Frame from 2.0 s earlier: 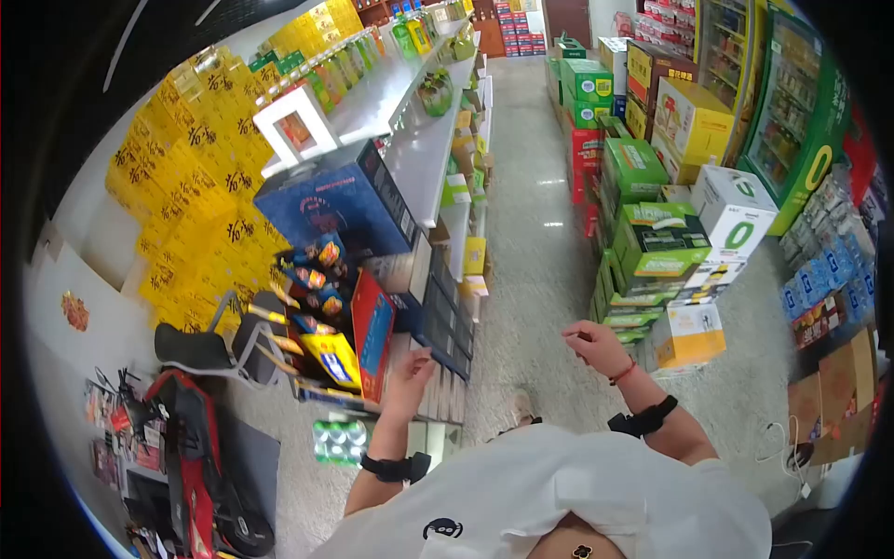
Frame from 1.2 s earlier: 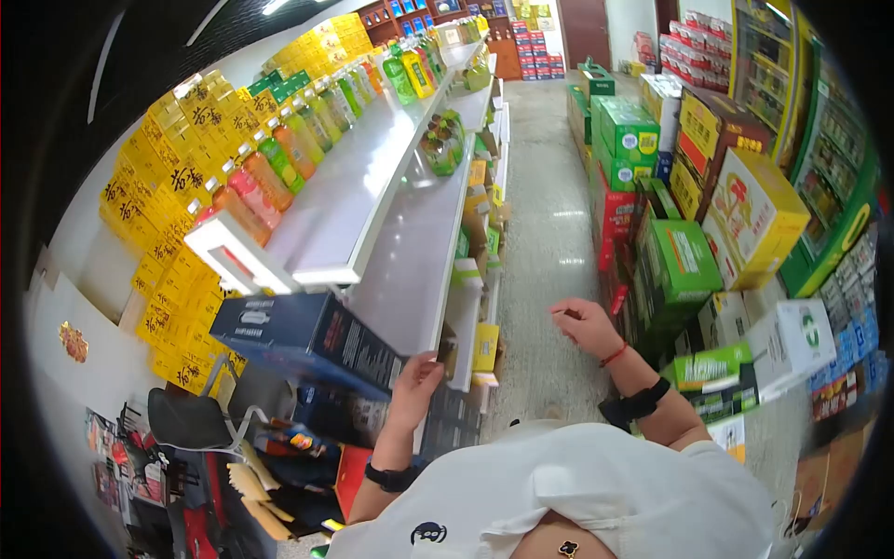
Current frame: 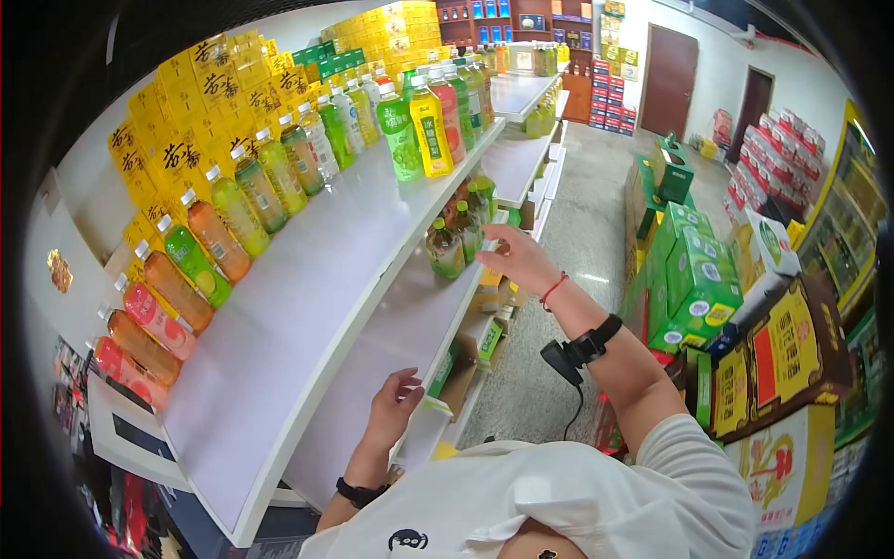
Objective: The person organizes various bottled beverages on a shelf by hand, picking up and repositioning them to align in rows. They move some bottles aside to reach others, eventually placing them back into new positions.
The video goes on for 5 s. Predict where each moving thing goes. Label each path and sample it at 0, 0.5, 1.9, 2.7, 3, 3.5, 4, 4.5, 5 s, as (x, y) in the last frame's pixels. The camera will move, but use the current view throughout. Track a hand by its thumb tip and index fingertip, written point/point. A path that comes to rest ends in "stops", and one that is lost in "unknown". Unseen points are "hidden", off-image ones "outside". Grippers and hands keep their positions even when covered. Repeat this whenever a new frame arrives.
yellow pear drink bottle: (430, 131) (430, 126) (208, 353) (152, 437) (153, 441) (151, 449) (150, 455) (146, 448) (148, 439)
green grape drink bottle: (400, 136) (400, 136) (400, 136) (400, 136) (400, 136) (400, 136) (395, 132) (297, 218) (181, 379)
left hand: (421, 391)/(414, 371) (444, 274)/(429, 250) (201, 455)/(184, 447) (203, 478)/(175, 463) (200, 473)/(180, 464) (203, 469)/(182, 460) (200, 471)/(176, 461) (208, 470)/(175, 461) (208, 470)/(178, 466)
right hand: (478, 259)/(486, 231) (447, 165)/(456, 136) (242, 383)/(231, 355) (182, 468)/(167, 432) (201, 457)/(182, 421) (407, 161)/(416, 143) (395, 166)/(407, 148) (311, 259)/(305, 241) (217, 426)/(203, 391)

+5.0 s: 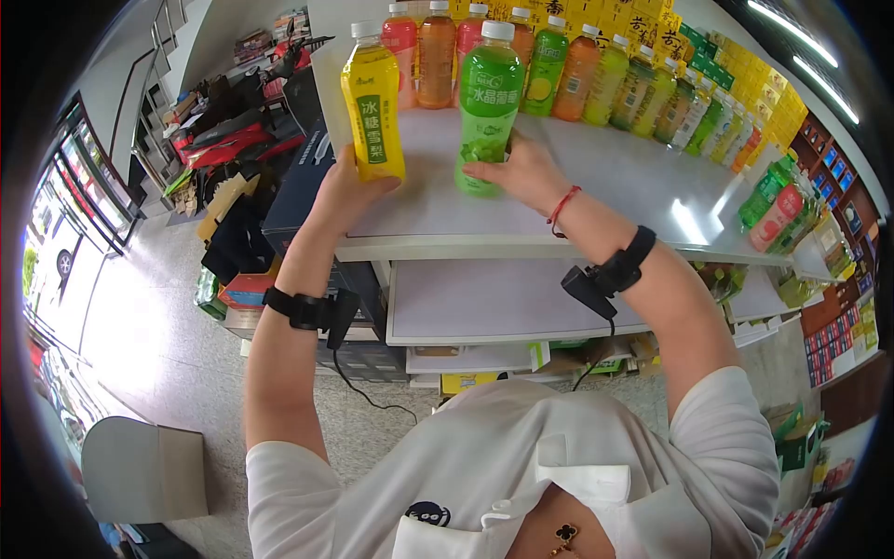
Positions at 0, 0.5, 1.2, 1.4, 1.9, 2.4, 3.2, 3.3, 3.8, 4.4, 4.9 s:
yellow pear drink bottle: (372, 108) (374, 111) (363, 113) (366, 113) (375, 109) (373, 109) (347, 118) (348, 117) (376, 113) stops
green grape drink bottle: (487, 112) (450, 107) (443, 101) (443, 106) (441, 107) stops
pink peach drink bottle: (777, 217) (777, 217) (777, 217) (777, 217) (777, 217) (777, 217) (777, 217) (777, 217) (778, 210) (673, 154) (529, 110)
left hand: (396, 181)/(367, 151) (389, 182)/(376, 149) (386, 180)/(375, 147) (388, 180)/(381, 147) (393, 182)/(373, 151) (393, 182)/(376, 152) (376, 179)/(370, 151) (378, 180)/(371, 150) (416, 190)/(408, 174) (535, 208)/(526, 201) (529, 213)/(519, 199)
right hand: (467, 170)/(482, 140) (426, 172)/(451, 137) (431, 178)/(457, 139) (433, 180)/(456, 141) (430, 176)/(450, 139) (430, 173)/(450, 138) (701, 189)/(710, 181) (755, 211)/(766, 213) (757, 228)/(774, 237) (654, 191)/(668, 175) (505, 171)/(532, 149)

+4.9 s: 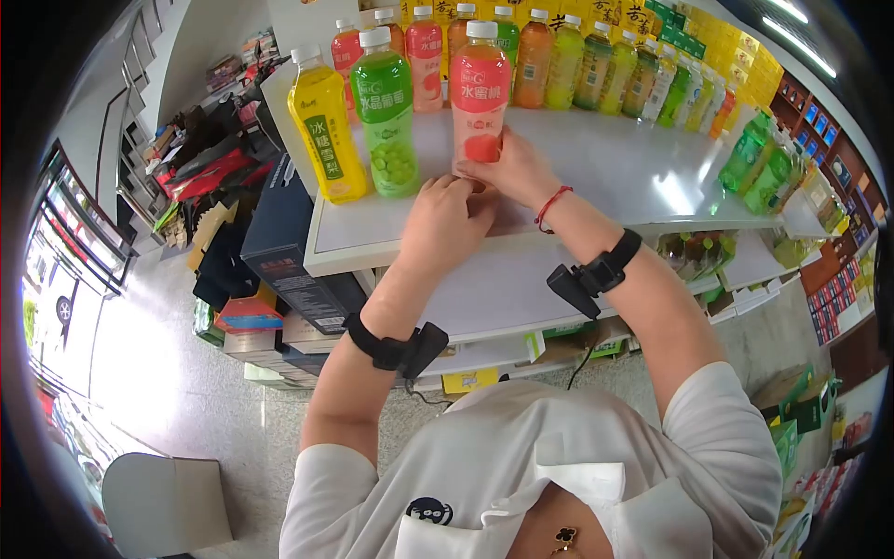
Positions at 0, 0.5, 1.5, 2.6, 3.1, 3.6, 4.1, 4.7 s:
pink peach drink bottle: (479, 103) (470, 107) (458, 112) stops
green Sprite bottle with yellow cap: (745, 152) (745, 152) (745, 152) (745, 152) (745, 152) (741, 146) (695, 120) (562, 104)
left hand: (487, 207)/(478, 194) (500, 228)/(499, 214) (489, 213)/(489, 195) (566, 184)/(555, 177) (568, 188)/(559, 177) (582, 195)/(575, 182) (584, 198)/(569, 180) (577, 189)/(531, 141)
right hand: (462, 168)/(489, 142) (460, 172)/(478, 145) (711, 193)/(716, 180) (801, 152)/(805, 149) (780, 168)/(793, 164) (750, 112)/(759, 108) (712, 78)/(712, 81) (584, 39)/(568, 43)

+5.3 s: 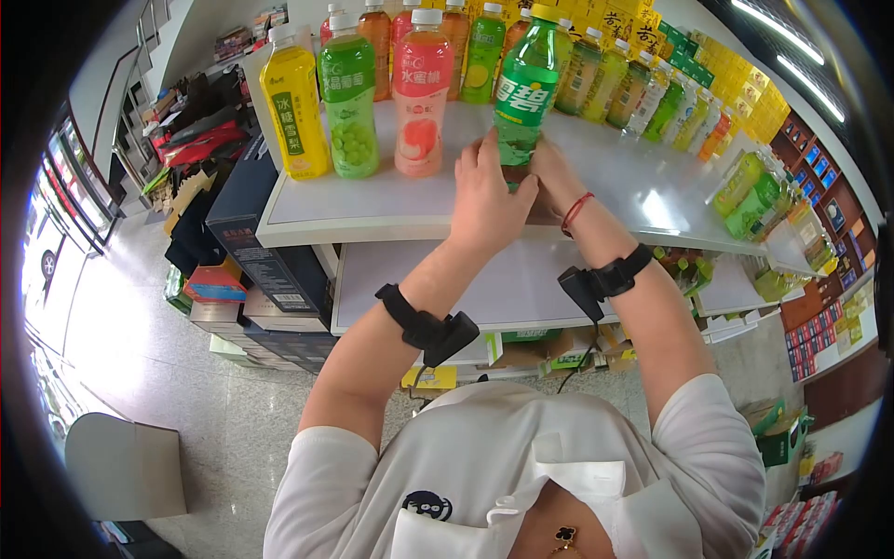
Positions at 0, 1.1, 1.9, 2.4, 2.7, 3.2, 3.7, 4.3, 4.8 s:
green Sprite bottle with yellow cap: (524, 96) (482, 87) (496, 89) stops
green grape drink bottle: (754, 204) (754, 204) (754, 204) (754, 196) (740, 192) (631, 136) (568, 104) (546, 103) (540, 96)
left hand: (531, 183)/(489, 131) (517, 172)/(469, 125) (551, 178)/(557, 136) (674, 216)/(677, 192) (667, 209)/(664, 191) (601, 180)/(590, 170) (580, 173)/(572, 171) (580, 179)/(573, 179) (576, 177)/(566, 178)
right hand: (503, 140)/(505, 131) (470, 151)/(473, 130) (751, 204)/(767, 203) (737, 221)/(752, 225) (724, 215)/(739, 214) (615, 181)/(626, 154) (554, 155)/(565, 137) (541, 166)/(540, 133) (532, 163)/(535, 128)

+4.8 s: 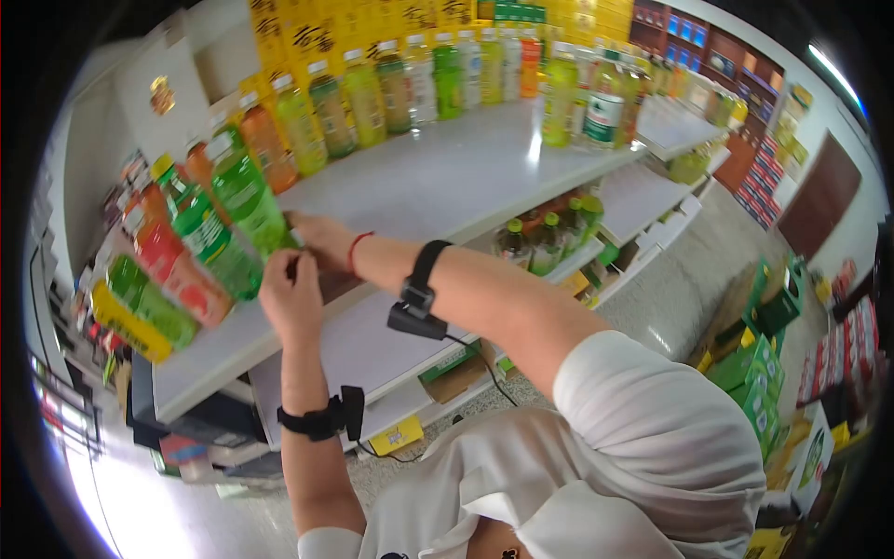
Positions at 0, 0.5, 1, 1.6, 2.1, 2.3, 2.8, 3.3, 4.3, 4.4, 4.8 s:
clear water bottle with green cap: (603, 102) (603, 102) (601, 102) (598, 102) (407, 136) (328, 163) (317, 166) (302, 174) stops
left hand: (304, 255)/(300, 260) (297, 256)/(294, 266) (328, 237)/(319, 244) (343, 245)/(330, 242) (340, 246)/(332, 242) (335, 247)/(320, 239) (342, 250)/(332, 245) (341, 247)/(323, 237) (328, 247)/(317, 241) stops
right hand: (286, 254)/(276, 218) (418, 207)/(409, 174) (623, 110)/(637, 93) (596, 100)/(620, 77) (403, 146)/(407, 100) (314, 181)/(324, 125) (342, 240)/(352, 196) (335, 240)/(339, 206) (509, 134)/(515, 112) (590, 100)/(602, 87) (605, 112)/(627, 109)

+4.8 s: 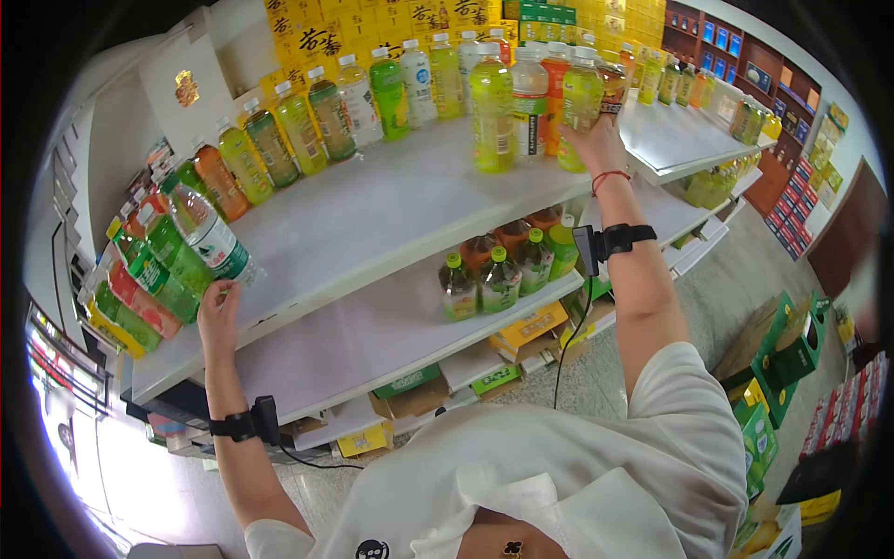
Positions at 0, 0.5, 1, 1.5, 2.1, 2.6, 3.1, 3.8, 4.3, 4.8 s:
yellow-green jasmine tea bottle: (580, 112) (476, 112) (250, 208) stops
amber iced tea bottle: (610, 92) (610, 92) (610, 92) (610, 92) (610, 92) (610, 92) (600, 109) (482, 135) (295, 182) (293, 180)
left hand: (233, 288)/(230, 287) (241, 290)/(235, 285) (246, 293)/(236, 280) (248, 294)/(235, 282) (248, 291)/(237, 280) (237, 290)/(230, 279) (239, 278)/(233, 271) (295, 264)/(289, 264) (299, 274)/(292, 264) (303, 275)/(293, 264)
right hand: (559, 126)/(596, 120) (453, 144)/(471, 130) (245, 243)/(266, 210) (257, 253)/(278, 219) (260, 252)/(276, 221) (384, 202)/(392, 177) (594, 143)/(611, 130) (466, 196)/(470, 179) (296, 231)/(318, 208) (293, 232)/(318, 204)

